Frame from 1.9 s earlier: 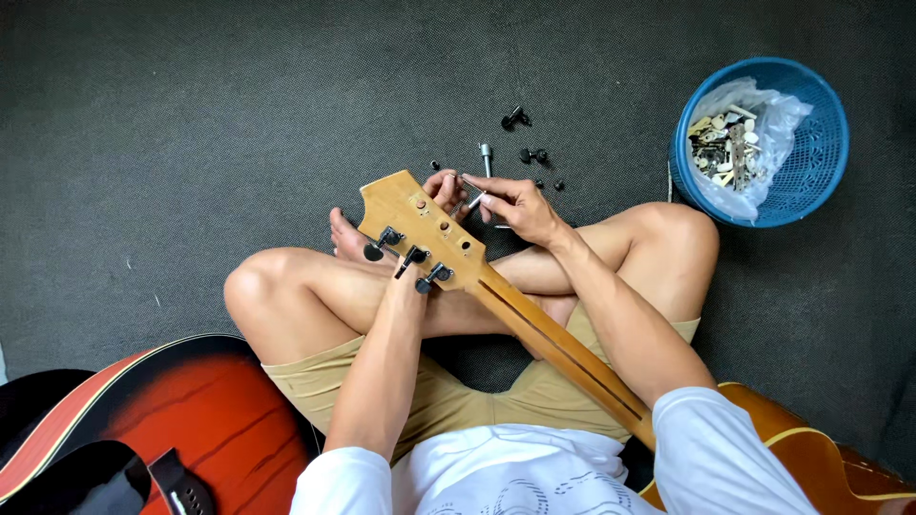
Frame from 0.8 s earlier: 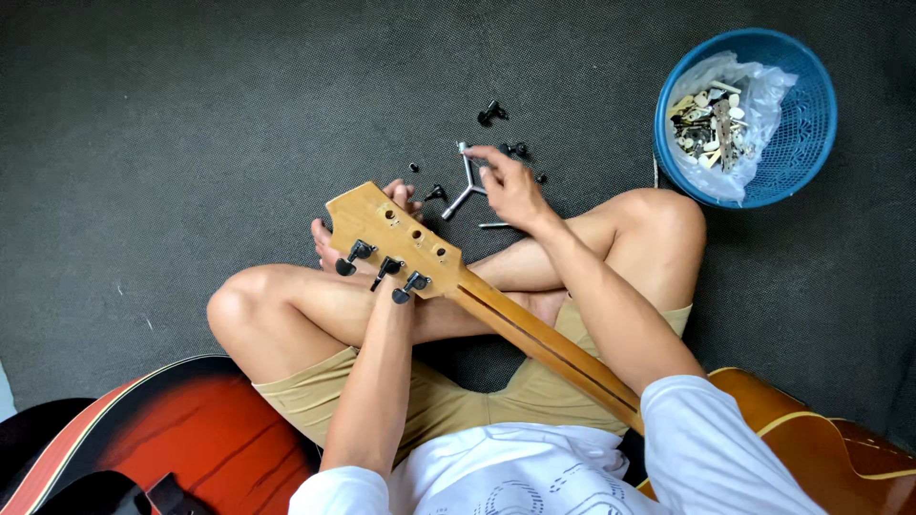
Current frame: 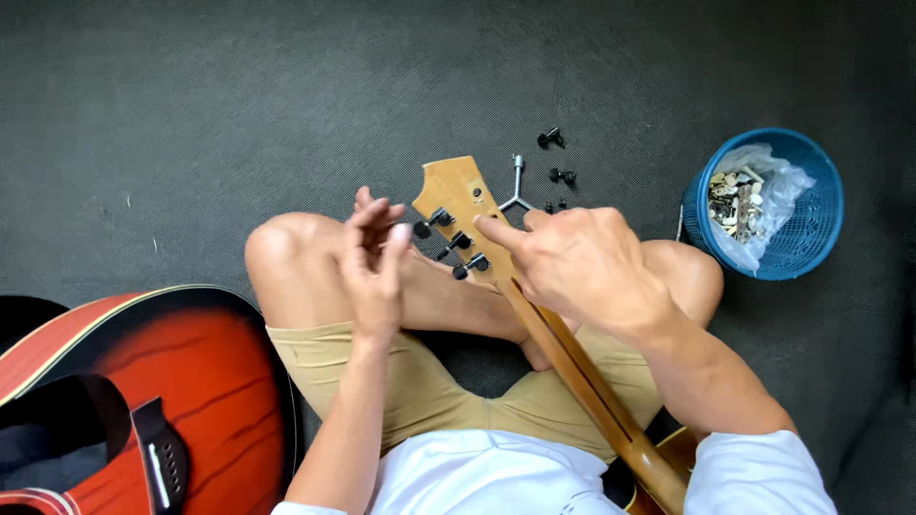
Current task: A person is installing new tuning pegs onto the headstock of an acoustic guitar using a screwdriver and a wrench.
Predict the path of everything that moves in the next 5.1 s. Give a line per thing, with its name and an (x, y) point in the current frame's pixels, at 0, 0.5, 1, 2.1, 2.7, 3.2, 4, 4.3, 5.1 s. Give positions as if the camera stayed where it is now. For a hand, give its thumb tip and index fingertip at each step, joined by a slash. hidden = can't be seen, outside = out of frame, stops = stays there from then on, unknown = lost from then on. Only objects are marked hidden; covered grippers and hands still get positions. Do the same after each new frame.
small red-handled screwdriver: hidden hidden hidden (462, 238) (475, 235) (475, 240) (480, 236) (478, 242) (463, 241)
left hand: (403, 228)/(385, 204) (444, 223)/(428, 197) (437, 225)/(406, 186) (450, 224)/(445, 222) (433, 224)/(434, 217) (427, 230)/(409, 190) (448, 233)/(412, 191) (448, 229)/(408, 196) (446, 230)/(409, 200)
right hand: (528, 246)/(483, 228) (496, 243)/(463, 232) (453, 223)/(458, 218) (512, 244)/(471, 242) (477, 236)/(490, 226) (481, 248)/(495, 247) (477, 249)/(518, 247) (481, 247)/(508, 249) (477, 253)/(487, 248)

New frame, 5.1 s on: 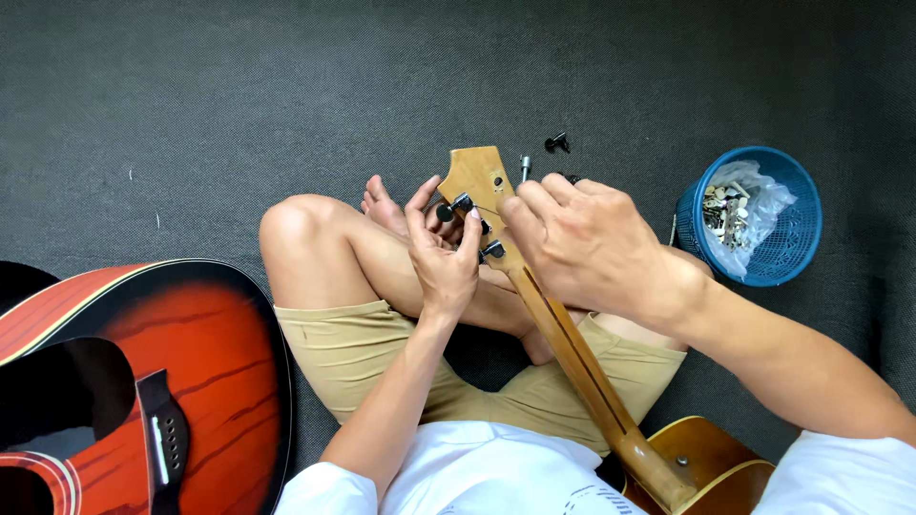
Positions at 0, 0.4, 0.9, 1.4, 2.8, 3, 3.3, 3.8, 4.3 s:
right hand: (514, 227)/(523, 224) (522, 218)/(535, 213) (515, 231)/(526, 227) (528, 228)/(529, 226) (525, 237)/(531, 240) (523, 244)/(525, 242) (531, 232)/(530, 234) (540, 228)/(535, 225) (533, 236)/(524, 230)

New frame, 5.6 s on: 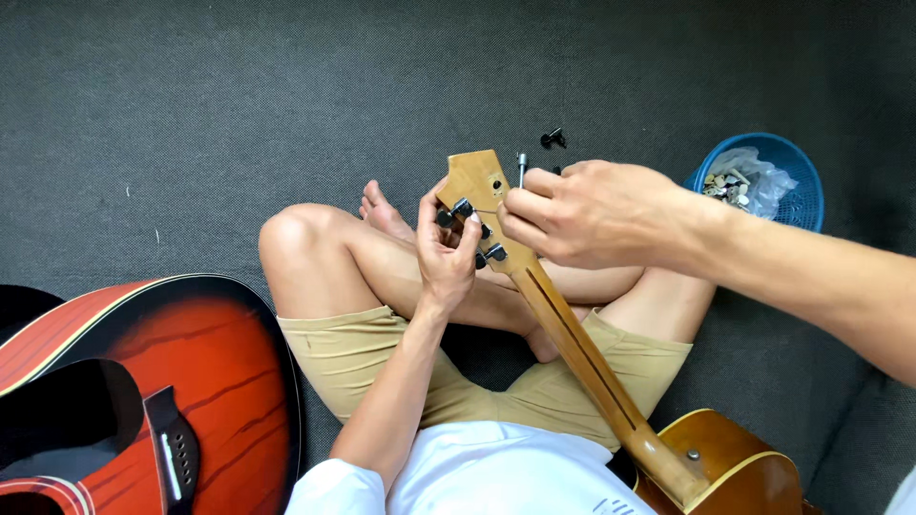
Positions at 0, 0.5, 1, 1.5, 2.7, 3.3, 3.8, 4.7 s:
small red-handled screwdriver: (497, 213) (495, 215) (496, 217) (508, 220) (621, 178) (623, 188) (644, 182) (644, 182)
black tuning peg: (566, 174) (566, 174) (566, 174) (566, 174) (566, 174) (566, 174) (573, 177) (520, 196)
left hand: (473, 217)/(449, 180) (473, 219)/(450, 182) (473, 218)/(451, 181) (474, 217)/(454, 180) (467, 232)/(475, 241) (457, 235)/(473, 247) (421, 208)/(404, 189) (515, 201)/(509, 196)
right hand: (529, 229)/(531, 222) (543, 231)/(523, 225) (535, 240)/(521, 228) (541, 240)/(525, 228) (609, 185)/(621, 183) (614, 196)/(619, 184) (575, 184)/(575, 171) (530, 209)/(533, 194)

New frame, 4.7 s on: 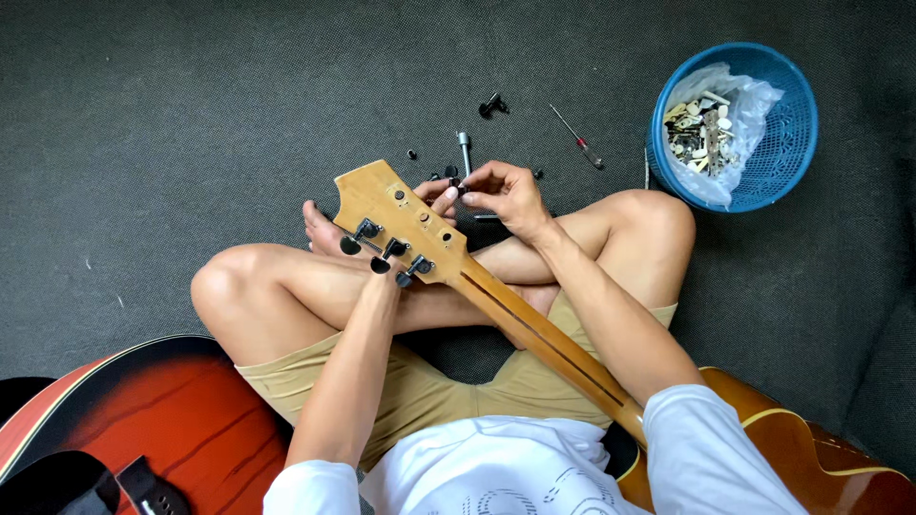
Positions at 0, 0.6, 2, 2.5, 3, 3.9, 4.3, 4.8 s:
black tuning peg: (457, 183) (457, 188) (458, 190) (460, 190) (459, 190) (463, 187) (481, 216) (449, 228)
left hand: (454, 189)/(452, 182) (451, 192)/(449, 183) (454, 195)/(450, 183) (453, 194)/(449, 183) (452, 190)/(450, 183) (465, 203)/(454, 188) (414, 195)/(433, 187) (347, 286)/(398, 258)
right hand: (464, 199)/(464, 181) (463, 200)/(463, 191) (467, 199)/(465, 177) (467, 199)/(466, 180) (468, 196)/(468, 185) (465, 188)/(461, 175) (485, 194)/(479, 198) (455, 210)/(454, 207)

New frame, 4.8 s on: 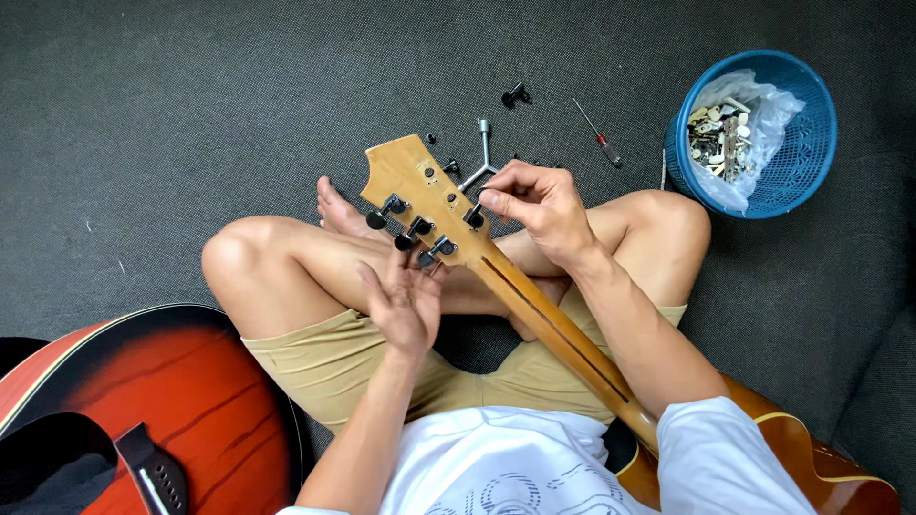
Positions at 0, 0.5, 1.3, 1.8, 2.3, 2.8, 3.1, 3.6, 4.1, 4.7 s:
small red-handled screwdriver: (600, 139) (600, 139) (600, 139) (600, 139) (609, 118) (590, 119) (578, 120) (554, 121) (537, 115) (516, 118)
left hand: (366, 264)/(419, 240) (453, 221)/(442, 208) (478, 216)/(448, 203) (476, 212)/(445, 207) (405, 250)/(402, 241) (467, 129)/(468, 121) (473, 128)/(477, 128) (479, 129)/(478, 125) (492, 133)/(483, 133) (494, 141)/(486, 139)
right hand: (483, 195)/(482, 192) (488, 197)/(486, 196) (497, 184)/(490, 190) (560, 162)/(558, 158) (594, 137)/(606, 120) (536, 159)/(532, 153) (524, 183)/(528, 172) (542, 148)/(527, 134) (529, 151)/(507, 136) (524, 155)/(503, 141)

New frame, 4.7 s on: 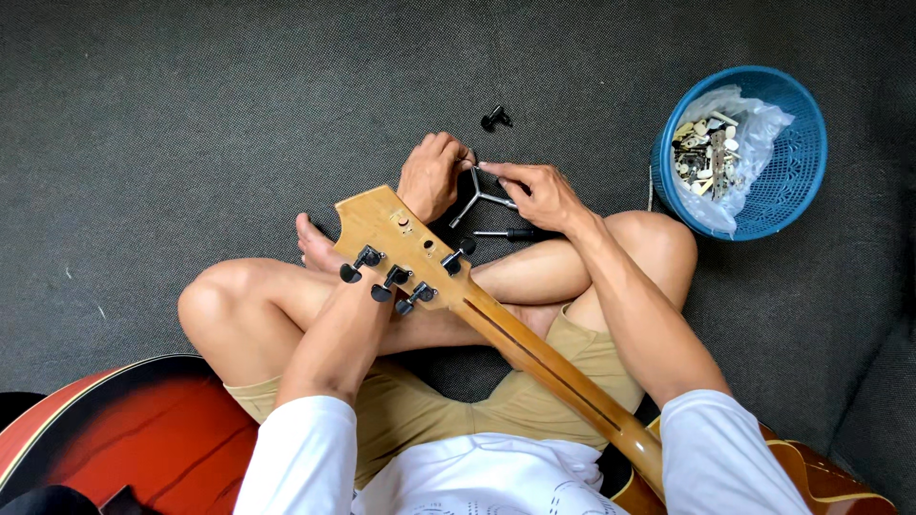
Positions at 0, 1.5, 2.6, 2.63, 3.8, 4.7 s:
left hand: (473, 164)/(465, 162) (308, 227)/(298, 219) (450, 290)/(416, 267) (449, 290)/(416, 266) (453, 286)/(429, 270) (448, 284)/(424, 269)
right hand: (504, 181)/(481, 167) (550, 262)/(504, 245) (469, 317)/(435, 298) (469, 317)/(435, 298) (486, 338)/(439, 305) (426, 328)/(412, 315)

